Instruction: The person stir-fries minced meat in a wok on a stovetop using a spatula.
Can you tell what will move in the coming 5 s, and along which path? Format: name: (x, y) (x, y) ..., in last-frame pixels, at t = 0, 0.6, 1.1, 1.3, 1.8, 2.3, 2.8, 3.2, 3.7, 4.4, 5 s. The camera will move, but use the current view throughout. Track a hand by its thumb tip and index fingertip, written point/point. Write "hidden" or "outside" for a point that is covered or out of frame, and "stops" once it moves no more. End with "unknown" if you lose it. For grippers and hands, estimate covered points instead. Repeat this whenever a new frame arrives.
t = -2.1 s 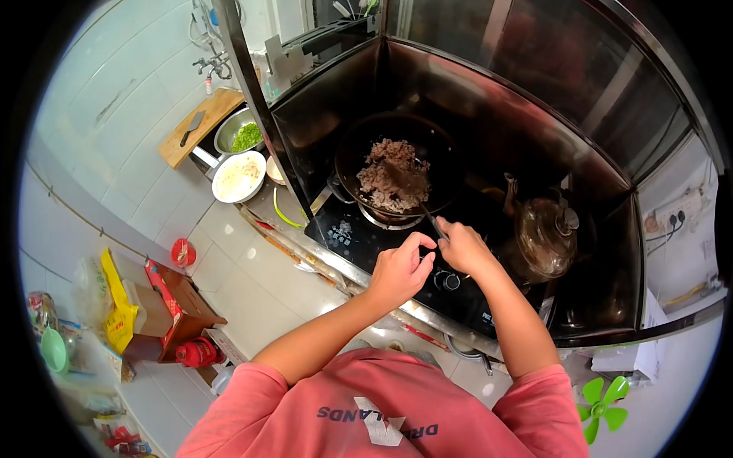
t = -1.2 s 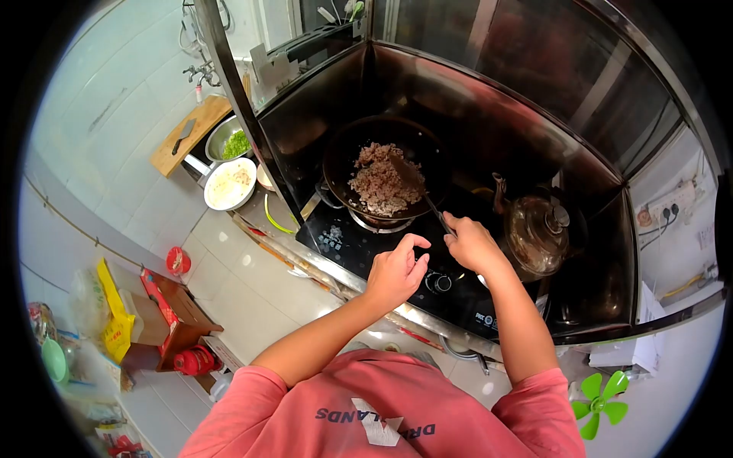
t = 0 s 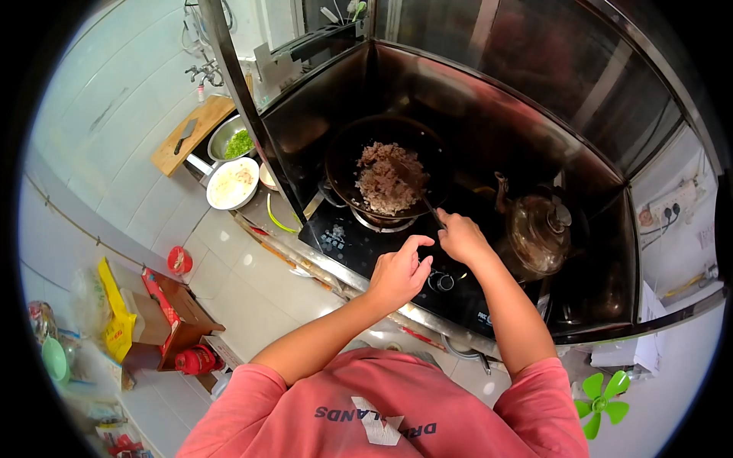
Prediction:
metal spatula: (423, 197) (410, 206) (410, 198) (397, 208) (407, 190) (399, 183) (396, 180) (401, 182) (411, 190) stops
left hand: (429, 260)/(429, 242) (427, 264)/(426, 246) (419, 262)/(419, 233) (419, 262)/(417, 230) (418, 256)/(416, 225) (409, 243)/(402, 215) (411, 246)/(402, 218) (410, 248)/(400, 220) (411, 250)/(402, 221) (416, 249)/(409, 220) (417, 250)/(409, 221)
right hand: (441, 235)/(439, 211) (440, 238)/(431, 217) (436, 237)/(430, 212) (423, 244)/(418, 219) (423, 223)/(423, 202) (409, 205)/(408, 191) (410, 204)/(409, 187) (414, 211)/(414, 196) (427, 217)/(426, 201) stops

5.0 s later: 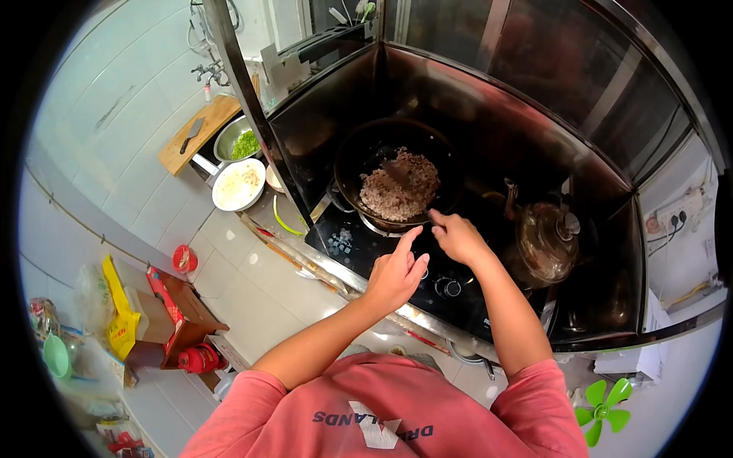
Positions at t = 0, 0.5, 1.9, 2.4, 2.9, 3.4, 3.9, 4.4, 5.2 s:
metal spatula: (417, 199) (420, 195) (422, 193) (424, 198) (418, 197) (419, 188) (427, 197) (452, 219) (439, 203)
minced meat: (399, 187) (397, 186) (397, 185) (395, 186) (396, 185) (397, 184) (394, 190) (392, 191) (373, 183)
left hand: (425, 258)/(418, 228) (422, 258)/(415, 229) (423, 256)/(416, 225) (424, 257)/(417, 226) (421, 259)/(415, 229) (426, 264)/(420, 233) (445, 270)/(438, 239) (446, 272)/(439, 242) (410, 273)/(406, 240)
right hand: (438, 227)/(437, 210) (434, 225)/(432, 207) (437, 223)/(437, 206) (439, 230)/(440, 213) (433, 231)/(434, 224) (430, 215)/(433, 205) (445, 226)/(444, 223) (469, 220)/(472, 230) (456, 222)/(460, 229)

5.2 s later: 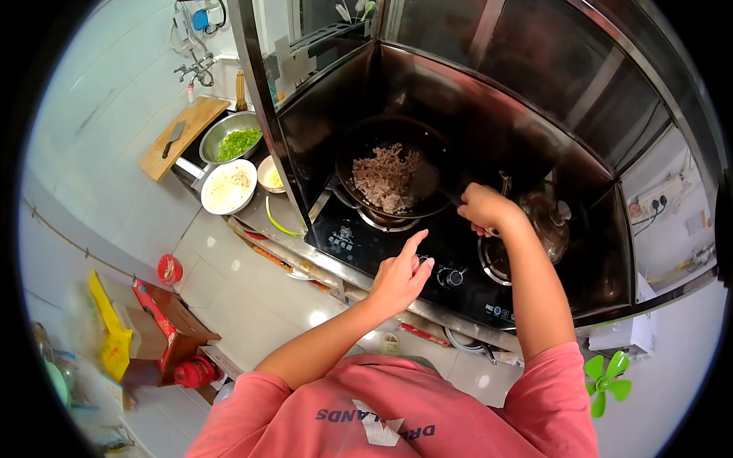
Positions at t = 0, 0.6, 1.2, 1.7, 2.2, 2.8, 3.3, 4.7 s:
metal spatula: (448, 196) (421, 186) (446, 213) (427, 188) (426, 173) (433, 217) (416, 204) (417, 204)
minced meat: (384, 179) (389, 164) (392, 175) (395, 173) (392, 173) (400, 185) (398, 173) (388, 170)
left hand: (429, 262)/(422, 231) (432, 256)/(424, 226) (447, 255)/(441, 225) (444, 258)/(437, 228) (457, 228)/(448, 197) (455, 257)/(454, 232) (448, 255)/(444, 227) (439, 254)/(439, 216)
right hand: (465, 213)/(468, 219) (429, 202)/(431, 204) (456, 218)/(459, 224) (442, 208)/(442, 199) (437, 194)/(436, 190) (468, 244)/(450, 223) (446, 232)/(433, 213) (449, 232)/(442, 218)

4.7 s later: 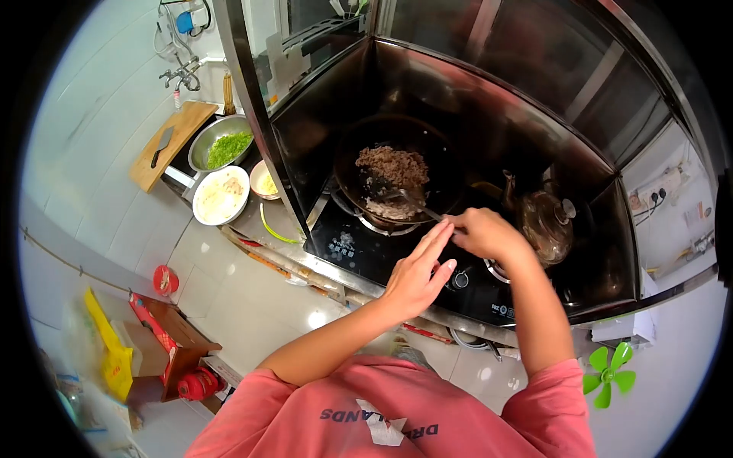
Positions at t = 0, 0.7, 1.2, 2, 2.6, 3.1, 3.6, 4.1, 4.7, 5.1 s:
metal spatula: (424, 210) (443, 215) (405, 184) (421, 197) (427, 199) (441, 195) (419, 193) (418, 192) (423, 192) (413, 199)
left hand: (452, 265)/(450, 224) (461, 263)/(461, 223) (446, 253)/(437, 215) (460, 255)/(459, 219) (464, 260)/(465, 225) (467, 263)/(467, 230) (457, 255)/(455, 222) (454, 253)/(453, 220) (452, 248)/(449, 216) (451, 244)/(445, 214)
right hand: (458, 238)/(450, 224) (485, 234)/(459, 217) (431, 213)/(420, 191) (435, 234)/(433, 207) (437, 231)/(434, 207) (455, 231)/(454, 210) (432, 233)/(430, 210) (431, 233)/(429, 209) (436, 233)/(434, 208) (430, 233)/(426, 219)

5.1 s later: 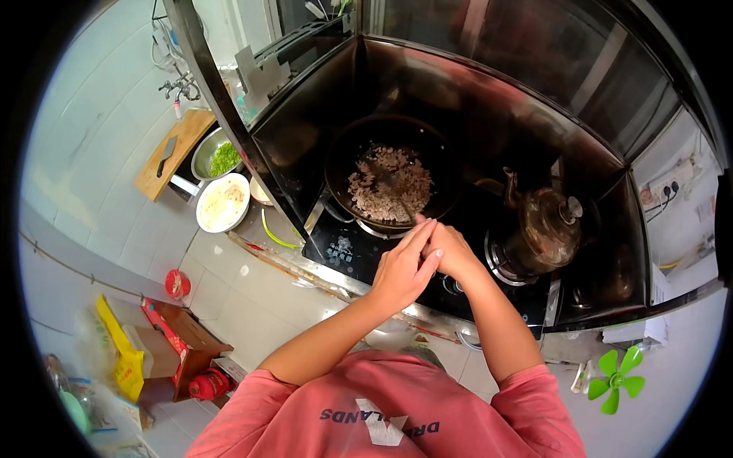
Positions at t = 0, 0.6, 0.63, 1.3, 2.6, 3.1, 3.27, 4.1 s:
metal spatula: (403, 204) (423, 205) (424, 202) (425, 205) (408, 190) (410, 186) (408, 185) (408, 191)
left hand: (439, 252)/(433, 221) (450, 263)/(446, 230) (451, 264)/(447, 232) (455, 264)/(448, 233) (438, 258)/(434, 227) stops
right hand: (420, 240)/(418, 223) (444, 242)/(438, 220) (444, 241)/(439, 219) (444, 244)/(441, 221) (428, 219)/(426, 199) (429, 217)/(426, 197) (426, 218)/(424, 196) (433, 225)/(422, 207)

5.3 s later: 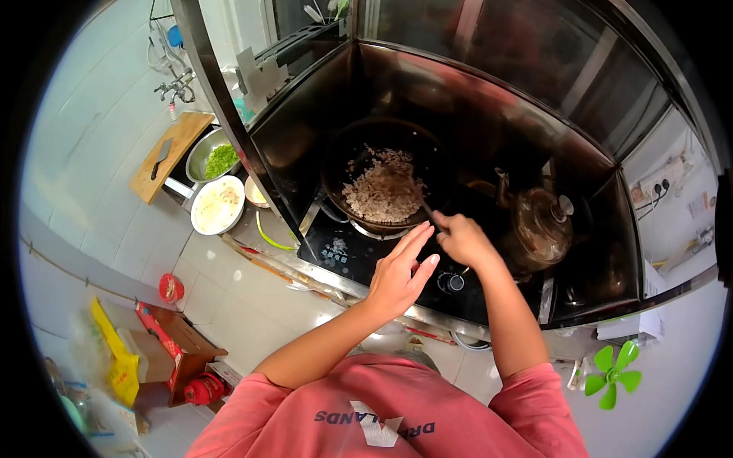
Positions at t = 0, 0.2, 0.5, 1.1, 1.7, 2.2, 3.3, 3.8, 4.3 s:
metal spatula: (421, 203) (425, 200) (409, 197) (426, 191) (432, 206) (413, 203) (433, 196) (430, 193) (421, 187)
minced meat: (385, 188) (383, 188) (381, 189) (390, 192) (392, 190) (387, 190) (377, 184) (379, 174) (373, 176)
left hand: (437, 260)/(430, 228) (434, 259)/(430, 228) (435, 259)/(431, 228) (470, 258)/(462, 227) (472, 263)/(465, 231) (449, 265)/(440, 232) (440, 262)/(430, 230) stops
right hand: (444, 235)/(435, 213) (446, 236)/(439, 210) (431, 232)/(424, 213) (448, 208)/(438, 194) (454, 226)/(445, 210) (438, 229)/(432, 217) (471, 220)/(453, 201) (456, 211)/(451, 204) (434, 192)/(438, 202)

